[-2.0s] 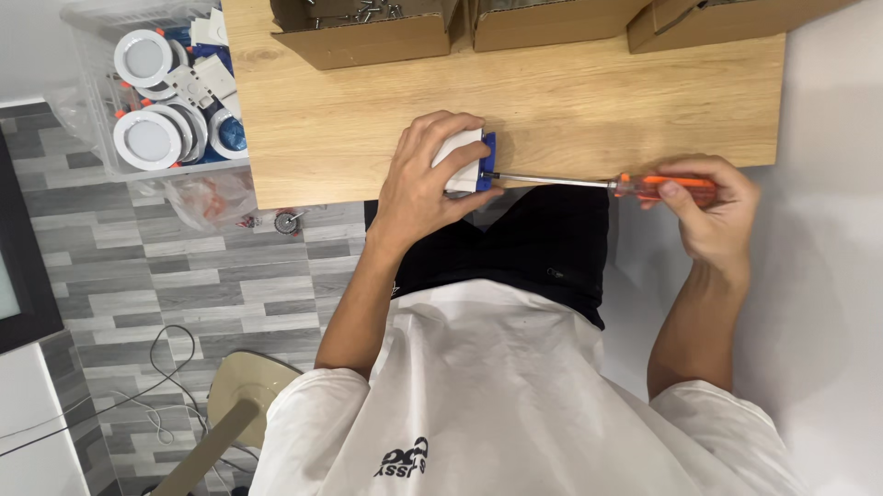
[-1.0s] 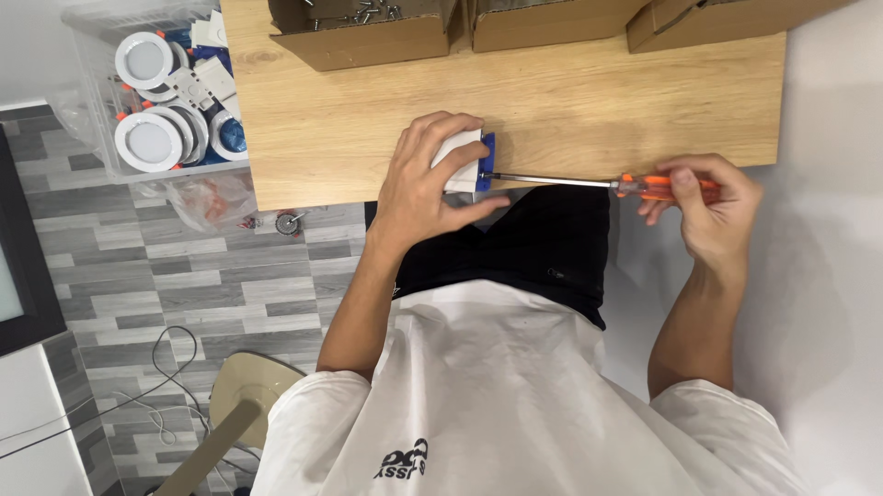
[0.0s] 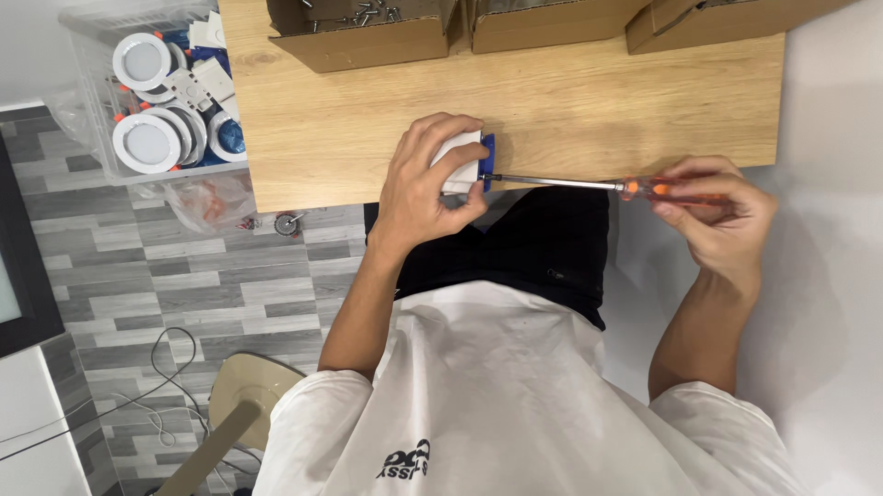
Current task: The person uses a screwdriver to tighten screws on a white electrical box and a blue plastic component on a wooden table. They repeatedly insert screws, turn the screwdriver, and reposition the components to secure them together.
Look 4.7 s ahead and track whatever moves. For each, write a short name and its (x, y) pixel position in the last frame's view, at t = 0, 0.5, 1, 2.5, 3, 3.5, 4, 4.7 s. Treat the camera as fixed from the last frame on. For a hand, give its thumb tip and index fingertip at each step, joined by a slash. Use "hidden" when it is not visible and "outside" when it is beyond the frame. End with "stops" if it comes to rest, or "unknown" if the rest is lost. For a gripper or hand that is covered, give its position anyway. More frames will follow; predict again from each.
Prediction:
orange-handled screwdriver: (626, 187) (627, 185) (626, 191) (663, 171) (662, 152) (648, 154) (645, 148) (635, 169)
white electrical box: (459, 161) (459, 161) (459, 161) (458, 160) (458, 160) (459, 151) (460, 118) (459, 129)
blue plastic socket component: (487, 161) (488, 161) (488, 161) (493, 164) (493, 164) (493, 151) (491, 117) (489, 128)
left hand: (480, 176)/(483, 156) (477, 177)/(482, 154) (478, 178)/(483, 153) (450, 106)/(449, 104) (379, 10)/(361, 16) (500, 184)/(484, 125) (499, 145)/(483, 113) (496, 152)/(489, 127)
right hand: (654, 204)/(672, 191) (662, 195)/(677, 181) (671, 192)/(672, 180) (718, 197)/(721, 173) (712, 187)/(719, 165) (719, 160)/(711, 151) (717, 149)/(711, 139) (706, 167)/(698, 157)

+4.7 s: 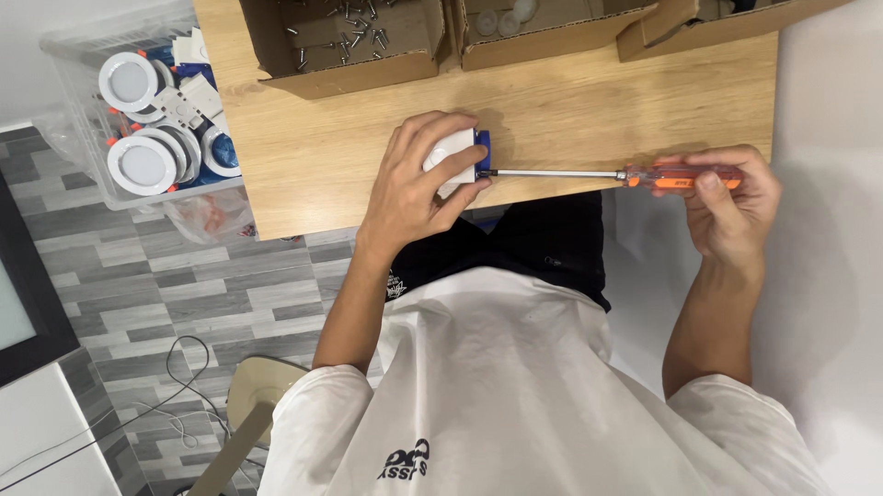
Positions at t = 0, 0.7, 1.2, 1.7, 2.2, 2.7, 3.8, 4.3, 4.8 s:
right hand: (701, 174)/(693, 162) (705, 178)/(692, 168) (678, 192)/(671, 176) (698, 171)/(681, 154) (666, 197)/(690, 167) (666, 192)/(690, 168) (667, 171)/(674, 160) (686, 160)/(663, 158) (662, 198)/(690, 165)

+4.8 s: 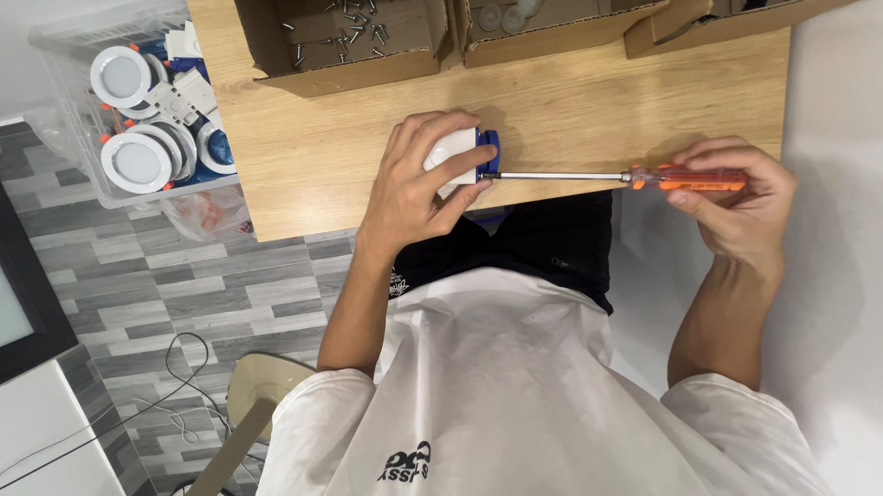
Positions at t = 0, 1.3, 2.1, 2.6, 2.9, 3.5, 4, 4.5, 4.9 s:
right hand: (667, 199)/(696, 166) (671, 194)/(690, 172) (663, 200)/(689, 176) (670, 178)/(674, 163) (658, 182)/(684, 151) (664, 191)/(690, 168) (672, 184)/(688, 169) (676, 179)/(679, 164) (683, 194)/(697, 178)

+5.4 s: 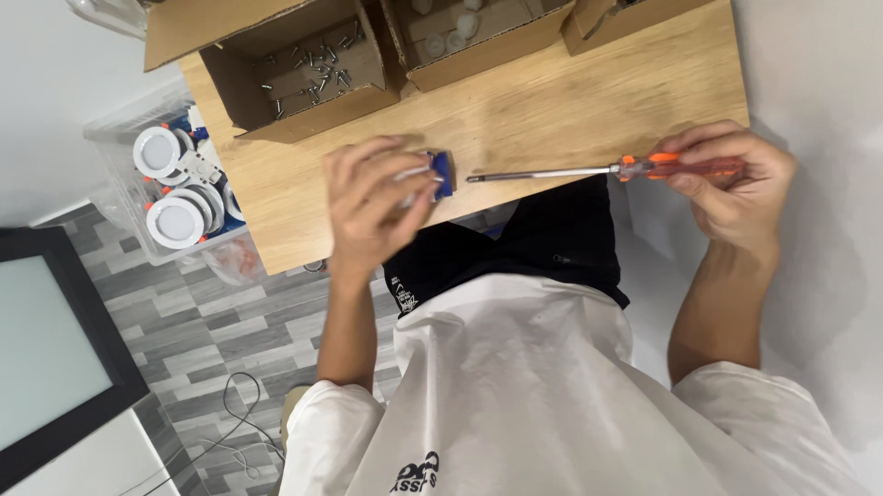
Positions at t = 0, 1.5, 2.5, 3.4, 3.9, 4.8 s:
orange-handled screwdriver: (624, 169) (616, 189) (597, 192) (590, 188) stops
white electrical box: (413, 179) (428, 199) (421, 197) stops
blue plastic socket component: (441, 175) (452, 192) stops
left hand: (437, 184)/(430, 179) (486, 220)/(448, 205) (468, 216)/(452, 202) (465, 213)/(453, 200) (465, 213)/(451, 203) (444, 215)/(449, 206)
right hand: (670, 175)/(686, 160) (673, 191)/(686, 169) (648, 191)/(659, 176) (632, 190)/(640, 177) (626, 190)/(633, 169) (641, 180)/(619, 162)

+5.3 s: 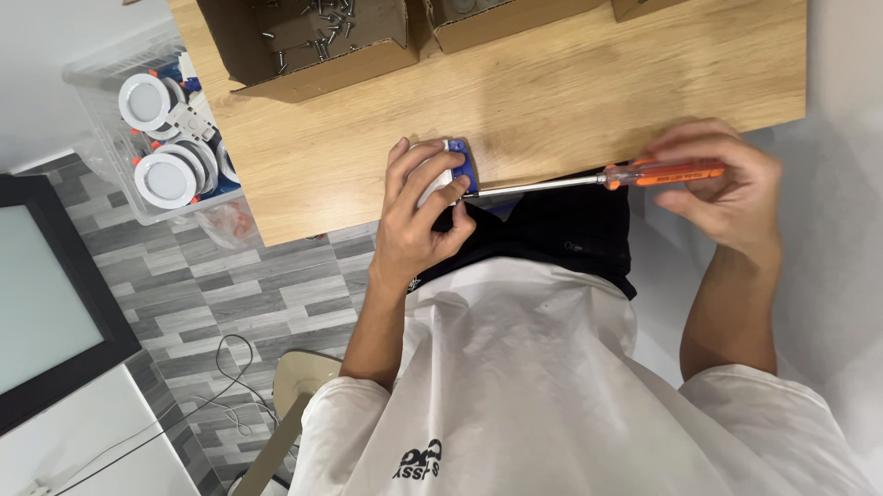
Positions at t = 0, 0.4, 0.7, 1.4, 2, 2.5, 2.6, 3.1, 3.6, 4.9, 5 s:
orange-handled screwdriver: (613, 176) (613, 178) (613, 181) (612, 179) (613, 175) (612, 179) (612, 179) (613, 179) (617, 179) (620, 107) (607, 105)
blue plastic socket component: (464, 167) (463, 168) (464, 168) (463, 168) (463, 168) (463, 169) (462, 169) (462, 167) (462, 168) (477, 183) (477, 183)
left hand: (458, 192)/(464, 188) (458, 195)/(463, 187) (458, 197)/(463, 191) (456, 198)/(465, 191) (455, 196)/(461, 194) (456, 198)/(460, 196) (456, 198)/(460, 195) (458, 194)/(459, 195) (460, 191)/(459, 196) (302, 7)/(274, 46) (383, 68)/(373, 87)
right hand: (657, 198)/(663, 156) (654, 178)/(667, 157) (664, 172)/(654, 147) (672, 155)/(658, 158) (651, 190)/(667, 150) (654, 186)/(662, 165) (651, 190)/(659, 168) (659, 183)/(669, 166) (657, 180)/(669, 162) (647, 113)/(669, 98) (633, 114)/(650, 100)

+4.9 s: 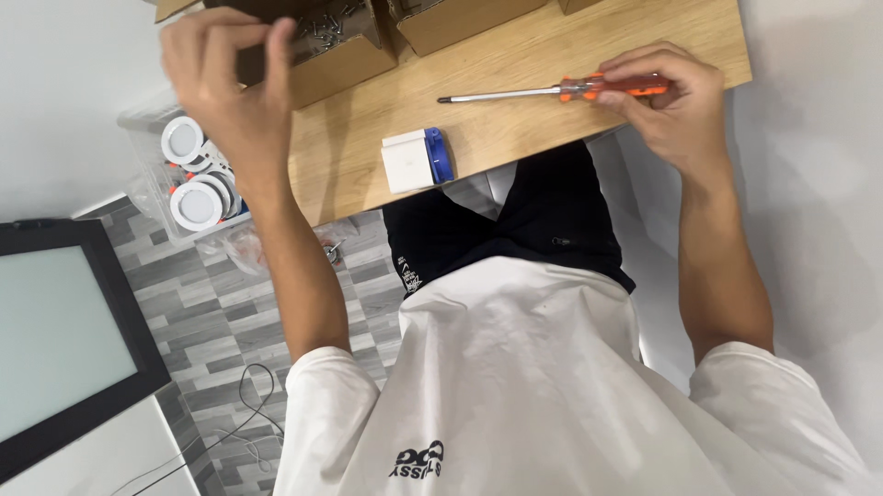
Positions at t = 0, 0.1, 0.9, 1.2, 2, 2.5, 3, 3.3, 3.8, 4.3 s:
orange-handled screwdriver: (567, 90) (556, 90) (538, 80) stops
white electrical box: (407, 161) (407, 161) (412, 151) (410, 147) (407, 141) stops
blue plastic socket component: (439, 154) (439, 154) (416, 146) (403, 150) (466, 251) (479, 276) (482, 270) (482, 256) (412, 248) (405, 259)
black rubber gasket: hidden hidden hidden hidden (472, 251) (482, 274) (488, 267) (490, 249) (554, 180) hidden
left hand: (282, 12)/(261, 43) (349, 58)/(339, 71) (436, 164)/(427, 115) (431, 163)/(419, 135) (474, 288)/(440, 241) (491, 302)/(462, 263) (494, 296)/(468, 260) (496, 284)/(472, 254) (429, 271)/(399, 247) (374, 251)/(405, 235)
right hand: (593, 93)/(608, 77) (580, 95)/(592, 80) (563, 93)/(570, 83) (563, 92)/(572, 79) (528, 204)/(522, 187) (492, 255)/(469, 250) (490, 245)/(484, 246) (504, 236)/(498, 237) (593, 163)/(594, 169) outside

